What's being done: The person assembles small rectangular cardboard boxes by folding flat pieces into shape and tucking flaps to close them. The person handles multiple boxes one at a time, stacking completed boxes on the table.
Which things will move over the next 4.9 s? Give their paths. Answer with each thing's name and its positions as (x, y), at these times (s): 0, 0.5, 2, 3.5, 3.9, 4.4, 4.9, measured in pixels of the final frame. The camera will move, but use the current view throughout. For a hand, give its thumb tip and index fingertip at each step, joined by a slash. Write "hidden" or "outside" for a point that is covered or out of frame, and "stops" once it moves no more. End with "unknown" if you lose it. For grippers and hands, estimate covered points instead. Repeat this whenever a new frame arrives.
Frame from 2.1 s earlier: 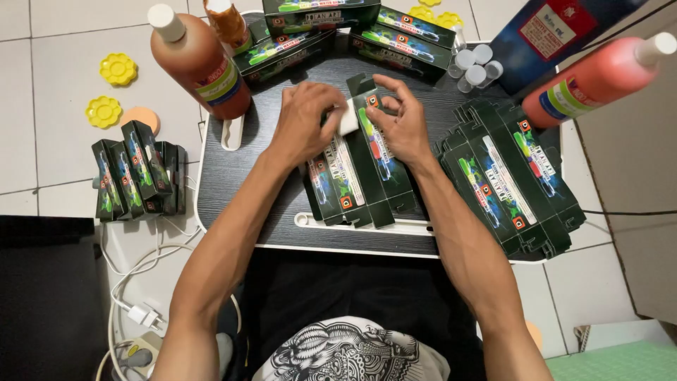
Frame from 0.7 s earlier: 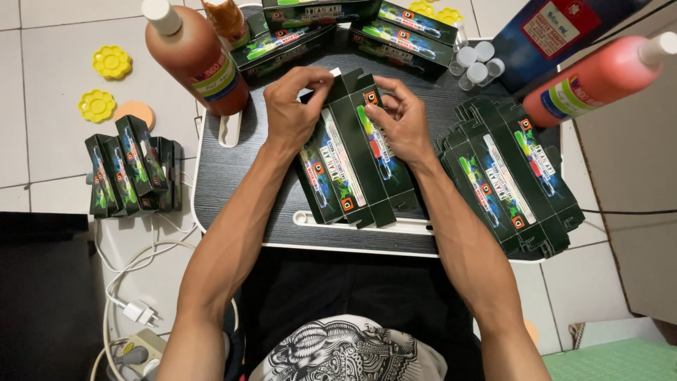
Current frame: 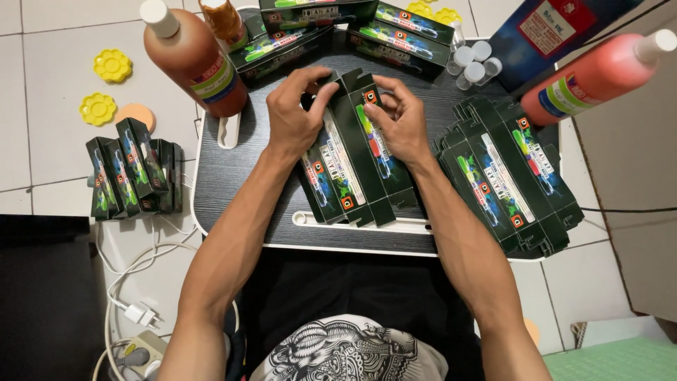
dark green printed cardboard box blank: (354, 155) (354, 153) (376, 107) (353, 172) (347, 170) (350, 176) (349, 170)
left hand: (335, 83)/(330, 73) (338, 93)/(345, 65) (337, 77)/(296, 36) (331, 113)/(337, 102) (338, 112)/(334, 105) (338, 111)/(340, 108) (335, 97)/(329, 78)
right hand: (363, 106)/(370, 80) (361, 107)/(370, 91) (435, 62)/(434, 67) (368, 133)/(367, 116) (365, 129)/(364, 112) (365, 126)/(362, 117) (363, 122)/(363, 112)

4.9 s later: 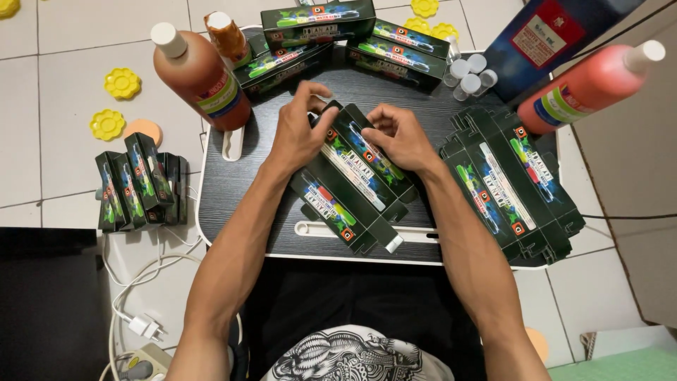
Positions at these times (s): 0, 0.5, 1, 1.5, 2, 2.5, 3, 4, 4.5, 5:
dark green printed cardboard box blank: (350, 180) (350, 179) (363, 188) (367, 184) (362, 186) (364, 182) (363, 185) (369, 189) (370, 189) (372, 177)
left hand: (335, 110)/(329, 92) (341, 116)/(338, 117) (362, 132)/(356, 100) (357, 130)/(354, 117) (354, 135)/(345, 136) (347, 115)/(345, 106) (350, 128)/(346, 130) (361, 130)/(357, 110) (345, 112)/(339, 89) (354, 137)/(349, 109)
right hand: (363, 133)/(363, 124) (362, 131)/(361, 122) (363, 126)/(362, 117) (377, 113)/(375, 103) (368, 117)/(365, 109) (372, 113)/(370, 104) (369, 115)/(366, 107) (362, 131)/(362, 110) (368, 127)/(372, 115) (377, 112)/(383, 102)

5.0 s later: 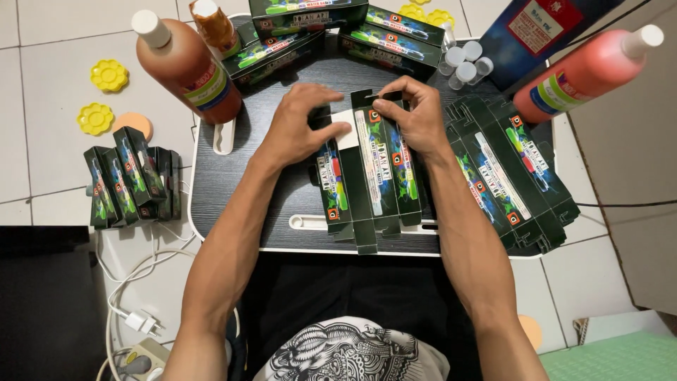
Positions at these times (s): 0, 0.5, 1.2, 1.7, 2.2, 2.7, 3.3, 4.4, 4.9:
dark green printed cardboard box blank: (366, 169) (363, 169) (366, 175) (367, 175) (364, 161) (362, 161) (357, 160) (358, 92) (349, 105)
left hand: (347, 128)/(342, 100) (345, 118)/(342, 113) (331, 93)/(338, 92) (327, 90)/(332, 87) (325, 106)/(323, 93) (326, 112)/(320, 95) (317, 84)/(319, 70) (316, 81)/(242, 34) (311, 91)/(285, 50)
right hand: (370, 102)/(377, 92) (369, 101)/(377, 92) (365, 111)/(371, 100) (365, 111)/(371, 99) (382, 93)/(390, 83) (381, 94)/(389, 84) (376, 97)/(385, 90) (413, 82)/(419, 69) (404, 88)/(431, 50)

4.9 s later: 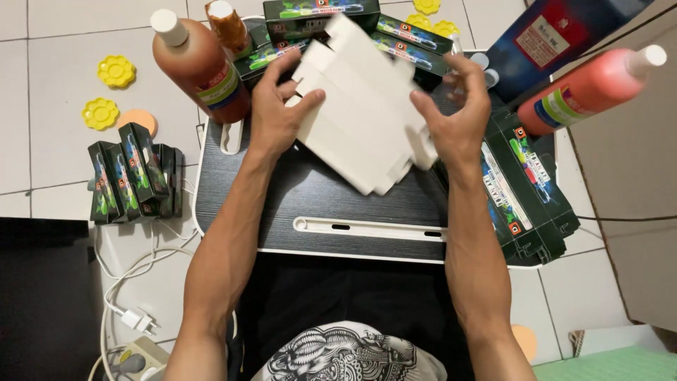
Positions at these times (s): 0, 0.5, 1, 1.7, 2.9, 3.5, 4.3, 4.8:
dark green printed cardboard box blank: (360, 109) (360, 158) (364, 129) (342, 138) (359, 145) (364, 152) (379, 153) (380, 135)
left hand: (323, 94)/(299, 52) (337, 103)/(311, 43) (348, 112)/(353, 98) (337, 98)/(327, 81) (365, 111)/(340, 105) (356, 122)/(362, 80) (376, 141)/(373, 81) (379, 163)/(367, 131)
right hand: (415, 94)/(443, 58) (382, 125)/(390, 111) (385, 120)/(396, 87) (358, 123)/(355, 75) (367, 118)/(385, 104) (395, 104)/(399, 76) (398, 93)/(398, 80) (415, 116)/(403, 113)

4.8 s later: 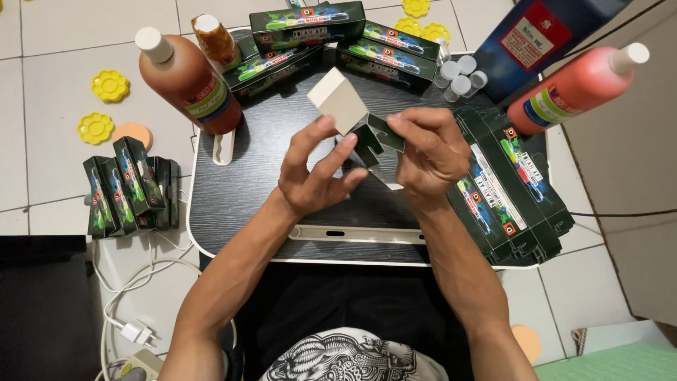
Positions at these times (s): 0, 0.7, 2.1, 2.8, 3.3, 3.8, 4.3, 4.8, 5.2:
dark green printed cardboard box blank: (366, 143) (352, 127) (346, 126) (349, 123) (354, 114) (355, 134) (354, 129) (366, 77) (357, 73)
left hand: (366, 170)/(352, 140) (358, 153)/(340, 111) (361, 153)/(345, 129) (358, 141)/(348, 120) (359, 137)/(362, 119) (358, 154)/(288, 105) (362, 154)/(362, 132) (358, 139)/(355, 128) (355, 138)/(351, 127)
right hand: (399, 123)/(387, 121) (380, 119)/(376, 122) (369, 134)/(367, 117) (366, 135)/(373, 117) (372, 128)/(379, 111) (370, 137)/(375, 118) (392, 126)/(384, 118) (371, 136)/(373, 130) (372, 123)/(377, 111)

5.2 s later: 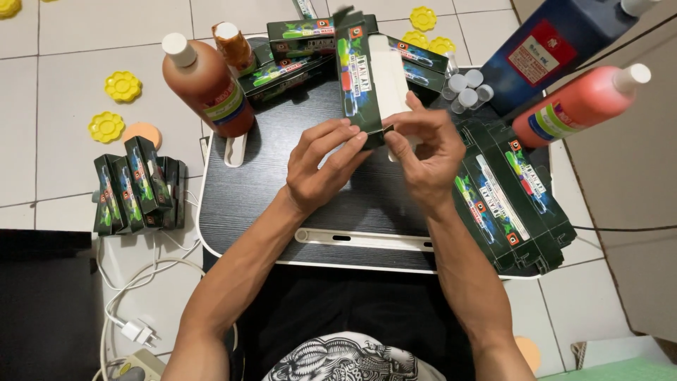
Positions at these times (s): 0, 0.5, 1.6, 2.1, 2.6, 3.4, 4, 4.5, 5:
dark green printed cardboard box blank: (372, 83) (371, 71) (387, 64) (382, 62) (370, 66) (333, 76) (317, 80) (321, 77) (356, 147)
left hand: (368, 145)/(366, 134) (366, 140)/(365, 135) (354, 122)/(357, 104) (353, 123)/(355, 106) (357, 128)/(352, 115) (341, 107)/(329, 114) (325, 102)/(315, 113) (342, 116)/(319, 99) (375, 140)/(353, 137)
right hand: (384, 130)/(390, 119) (367, 141)/(374, 133) (371, 130)/(377, 132) (357, 136)/(371, 133) (352, 140)/(369, 140) (344, 158)/(358, 150) (351, 146)/(360, 145) (380, 125)/(378, 109) (381, 150)/(375, 126)

